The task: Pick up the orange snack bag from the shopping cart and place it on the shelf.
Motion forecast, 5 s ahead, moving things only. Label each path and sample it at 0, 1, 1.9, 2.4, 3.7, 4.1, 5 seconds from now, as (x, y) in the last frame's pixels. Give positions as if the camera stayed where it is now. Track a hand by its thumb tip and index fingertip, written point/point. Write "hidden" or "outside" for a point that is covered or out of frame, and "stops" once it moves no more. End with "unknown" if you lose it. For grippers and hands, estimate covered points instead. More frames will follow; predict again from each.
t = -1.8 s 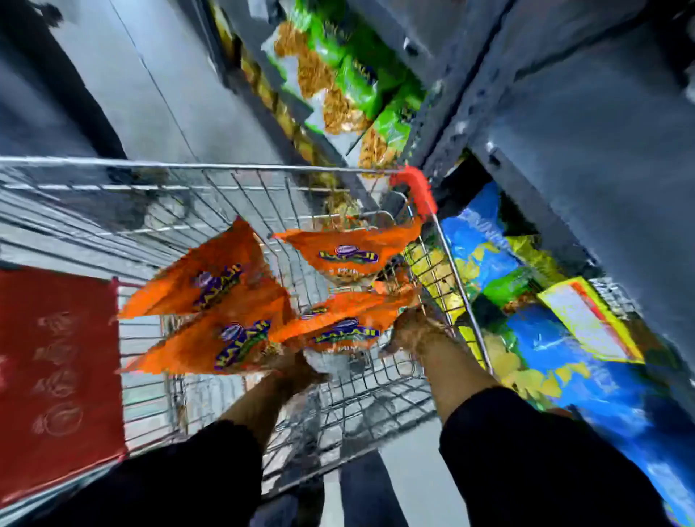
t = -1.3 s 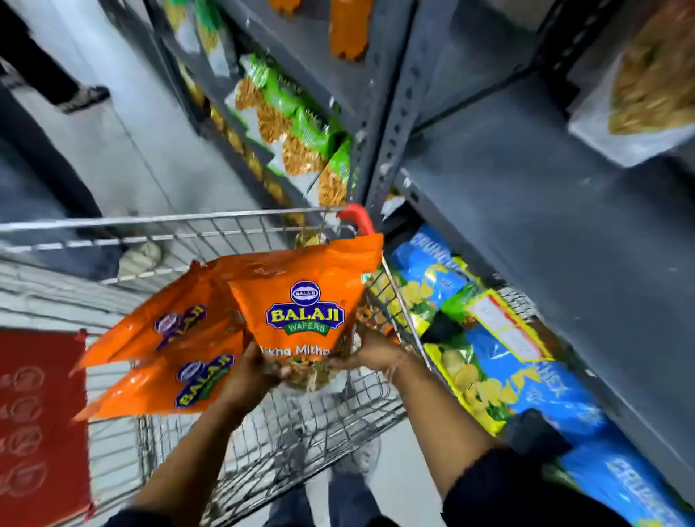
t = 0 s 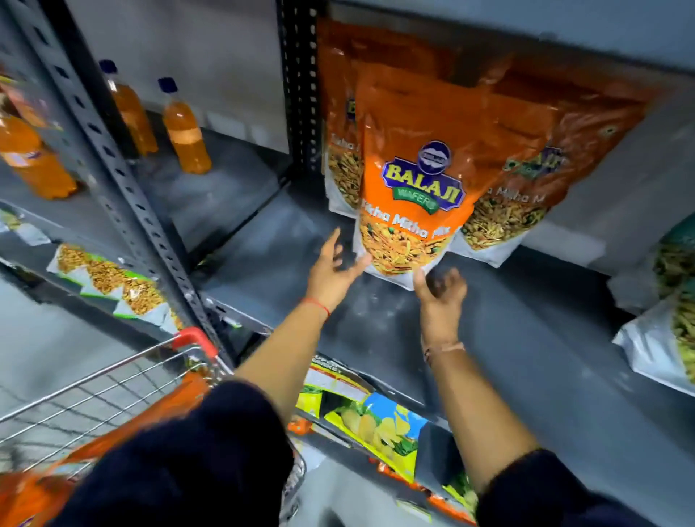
orange Balaji snack bag: (163, 411) (168, 426) (239, 307) (558, 246) (639, 241) stops
left hand: (368, 258)/(346, 232) (173, 456)/(147, 446) (219, 397)/(187, 336) (501, 317)/(463, 268) (504, 330)/(455, 276) (363, 387)/(317, 348) outside
right hand: (412, 273)/(436, 262) (200, 444)/(217, 396) (259, 389)/(287, 339) (512, 344)/(556, 295) (517, 336)/(585, 314) (376, 412)/(413, 353) outside/(134, 506)

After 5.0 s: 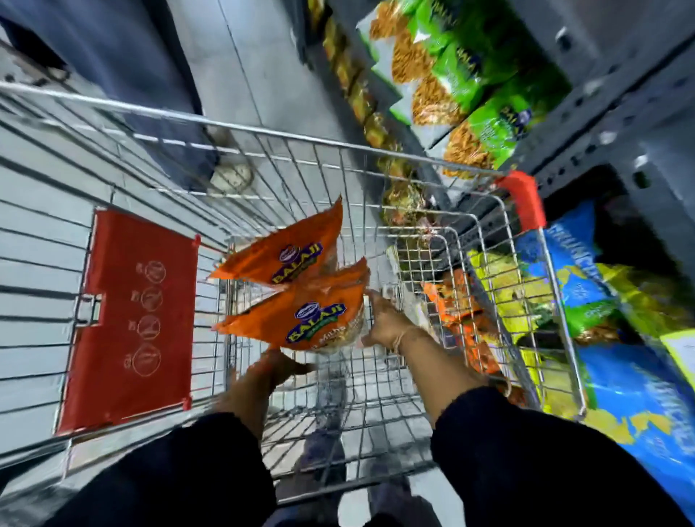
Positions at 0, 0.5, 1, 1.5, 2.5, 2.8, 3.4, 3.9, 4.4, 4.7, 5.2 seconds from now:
orange Balaji snack bag: (312, 316) (339, 299) (627, 224) hidden hidden hidden hidden hidden hidden hidden hidden
orange Balaji snack bag: (289, 256) (289, 256) (289, 256) (289, 256) (289, 256) (289, 256) (289, 256) (291, 258) (325, 212) (510, 210) hidden
left hand: (313, 366)/(285, 332) (321, 342)/(318, 328) (490, 280)/(506, 240) outside outside (477, 309)/(456, 280) (309, 299)/(279, 293) (301, 294)/(283, 279) (326, 281)/(306, 242) (439, 305)/(415, 247) outside
right hand: (356, 342)/(363, 290) (362, 330)/(369, 299) (561, 306)/(594, 278) outside outside (525, 328)/(589, 297) (333, 283)/(346, 230) (325, 280)/(322, 248) (353, 268)/(367, 235) (468, 295)/(508, 248) unknown

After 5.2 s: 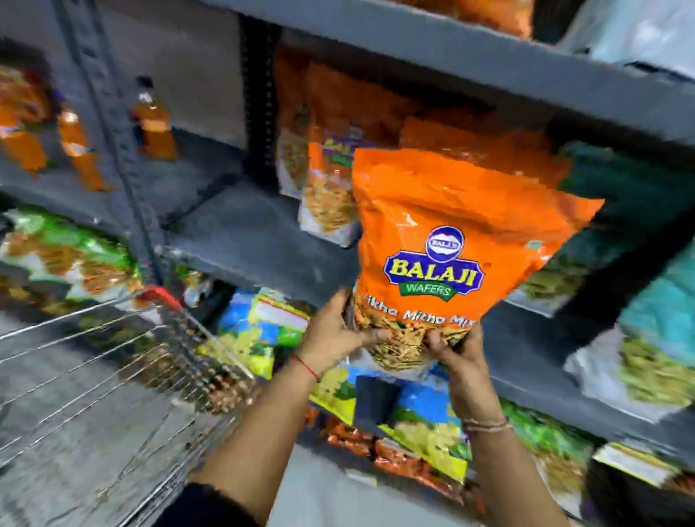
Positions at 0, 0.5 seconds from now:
orange Balaji snack bag: (434, 268) (572, 278)
left hand: (391, 336)/(370, 294) (522, 325)/(495, 286)
right hand: (429, 337)/(447, 298) (555, 331)/(578, 309)

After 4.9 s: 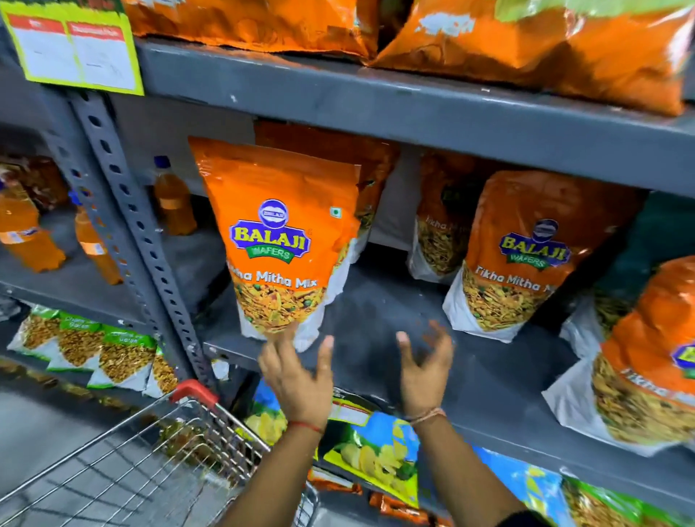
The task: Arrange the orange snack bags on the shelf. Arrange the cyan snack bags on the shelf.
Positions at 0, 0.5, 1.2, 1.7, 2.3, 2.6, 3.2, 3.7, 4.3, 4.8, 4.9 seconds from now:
orange Balaji snack bag: (530, 253) (525, 253) (462, 246) (578, 276) stops
orange Balaji snack bag: (652, 359) (652, 359) (652, 359) (652, 359) (657, 351) (517, 312) (450, 298) (440, 298) stops
left hand: (328, 335)/(299, 321) (472, 314)/(445, 282) (429, 309)/(414, 279) (541, 383)/(497, 346) (559, 402)/(539, 366) (449, 372)/(444, 342) (391, 359)/(384, 327) (515, 413)/(467, 394) outside (655, 442)/(653, 398) (647, 439)/(645, 396)
right hand: (399, 334)/(426, 320) (491, 319)/(536, 302) (445, 318)/(478, 291) (599, 450)/(628, 434) (623, 434)/(636, 396) (504, 393)/(522, 360) (439, 372)/(463, 342) (630, 471)/(664, 459) outside outside (693, 462)/outside

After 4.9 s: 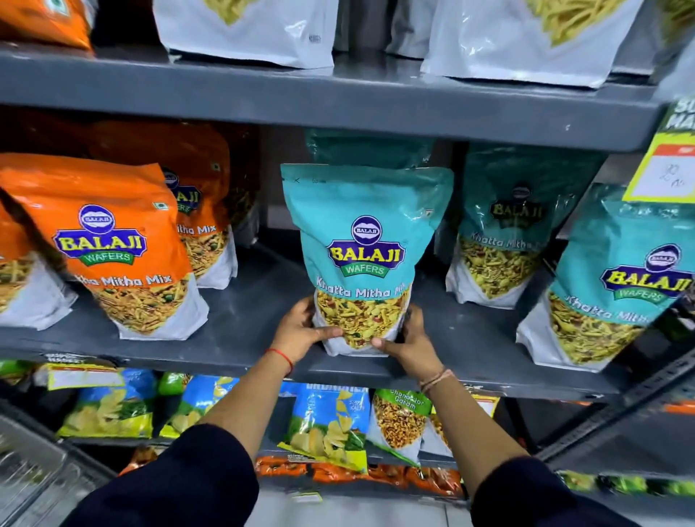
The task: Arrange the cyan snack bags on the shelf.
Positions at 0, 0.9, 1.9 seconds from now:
cyan Balaji snack bag: (365, 256) (347, 258) (347, 258)
cyan Balaji snack bag: (633, 283) (633, 283) (566, 283)
left hand: (339, 334)/(329, 299) (432, 354)/(396, 335) (515, 349)/(487, 311)
right hand: (371, 343)/(393, 310) (577, 369)/(598, 364) (553, 360)/(567, 338)

